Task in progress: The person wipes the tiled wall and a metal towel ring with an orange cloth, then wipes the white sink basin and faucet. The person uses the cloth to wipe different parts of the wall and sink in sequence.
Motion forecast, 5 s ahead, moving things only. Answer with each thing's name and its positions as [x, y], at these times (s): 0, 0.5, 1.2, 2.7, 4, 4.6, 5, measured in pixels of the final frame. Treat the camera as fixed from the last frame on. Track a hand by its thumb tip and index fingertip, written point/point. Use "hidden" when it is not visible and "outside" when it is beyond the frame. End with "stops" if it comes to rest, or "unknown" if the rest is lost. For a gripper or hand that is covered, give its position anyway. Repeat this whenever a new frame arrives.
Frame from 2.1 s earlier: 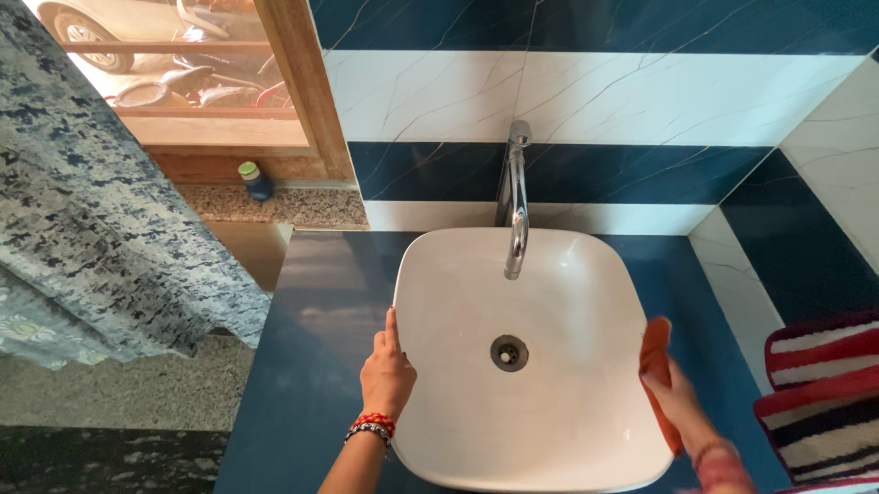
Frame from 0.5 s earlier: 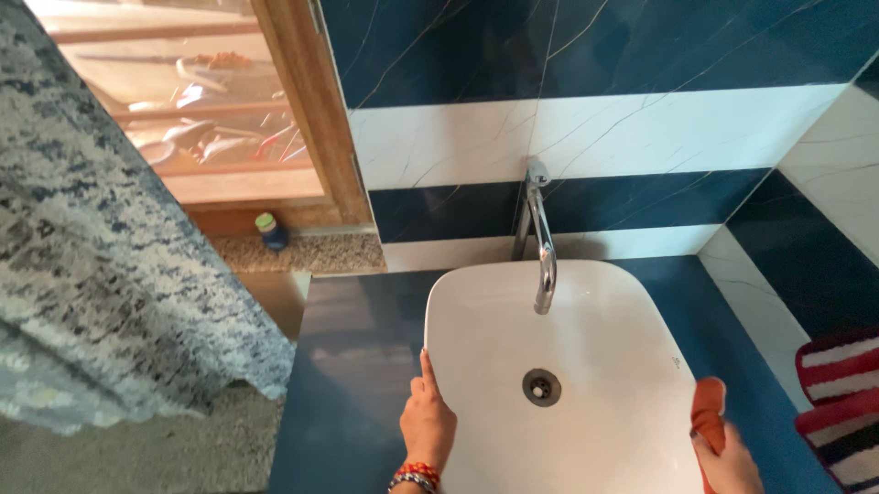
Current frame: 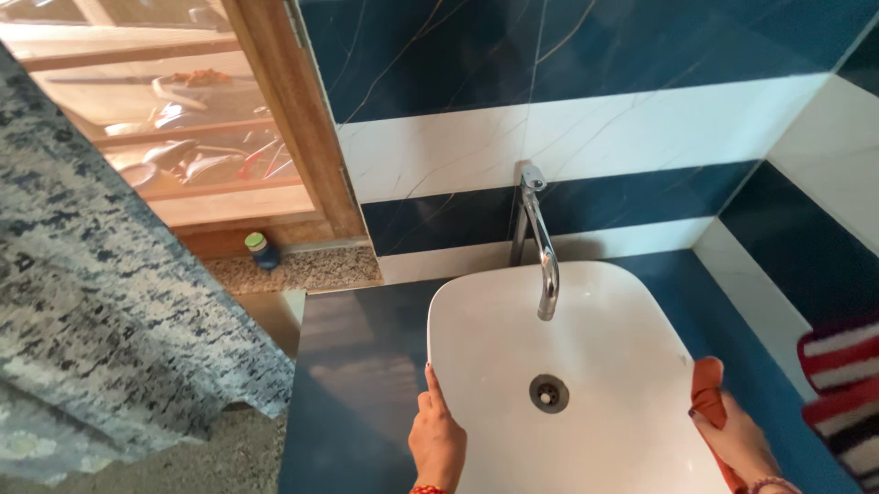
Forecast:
orange cloth: [709, 398] [638, 302] [612, 276] [649, 293] [601, 267] [650, 311] [644, 325]
left hand: [442, 422]/[422, 368] [442, 411]/[417, 367] [449, 401]/[423, 366] stops
right hand: [691, 413]/[713, 398] [633, 319]/[640, 288] [597, 281]/[577, 251] [645, 264]/[633, 279] [568, 243]/[570, 256] [647, 309]/[650, 288] [628, 354]/[618, 328]

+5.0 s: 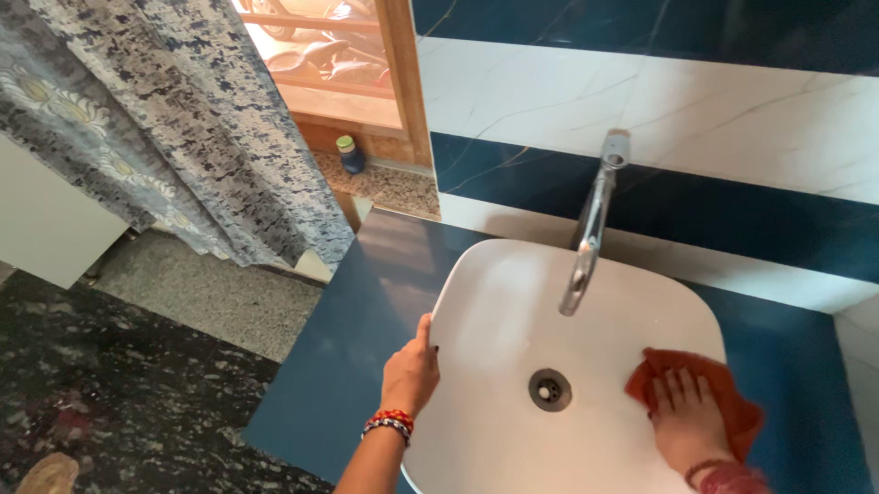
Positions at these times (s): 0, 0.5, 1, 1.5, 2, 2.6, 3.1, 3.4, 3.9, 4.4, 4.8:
orange cloth: [694, 391] [659, 299] [533, 257] [573, 269] [662, 295] [555, 283] [515, 303] [510, 342] [571, 306] [646, 328] [658, 355]
right hand: [654, 410]/[661, 379] [623, 320]/[608, 300] [517, 280]/[491, 267] [556, 286]/[527, 267] [626, 318]/[608, 292] [521, 301]/[514, 271] [479, 332]/[470, 300] [479, 379]/[459, 349] [537, 314]/[531, 284] [623, 330]/[635, 298] [638, 366]/[657, 336]

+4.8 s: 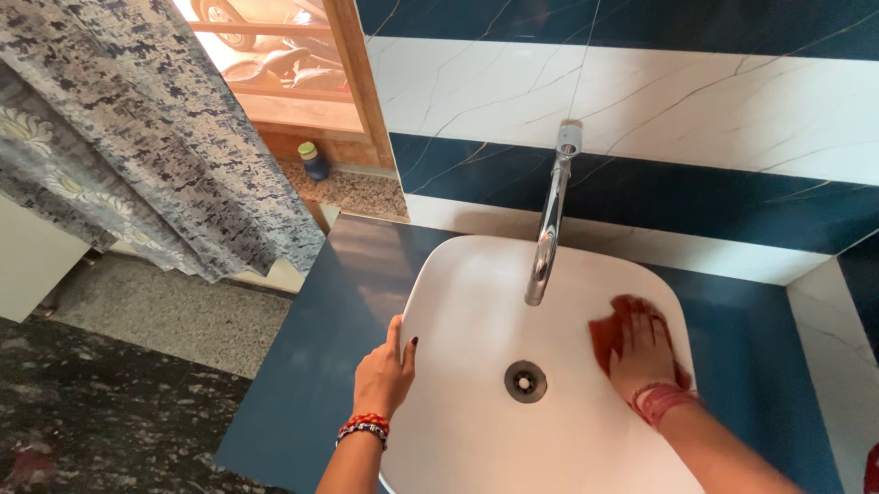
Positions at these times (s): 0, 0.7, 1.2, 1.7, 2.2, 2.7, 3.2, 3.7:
orange cloth: [632, 340] [610, 465] [478, 444] [452, 378] [496, 304] [565, 301] [610, 322] [617, 344]
right hand: [614, 353]/[629, 321] [601, 470]/[590, 431] [474, 481]/[457, 440] [423, 377]/[433, 336] [480, 305]/[479, 279] [545, 301]/[544, 274] [586, 312]/[607, 280] [592, 332]/[623, 304]

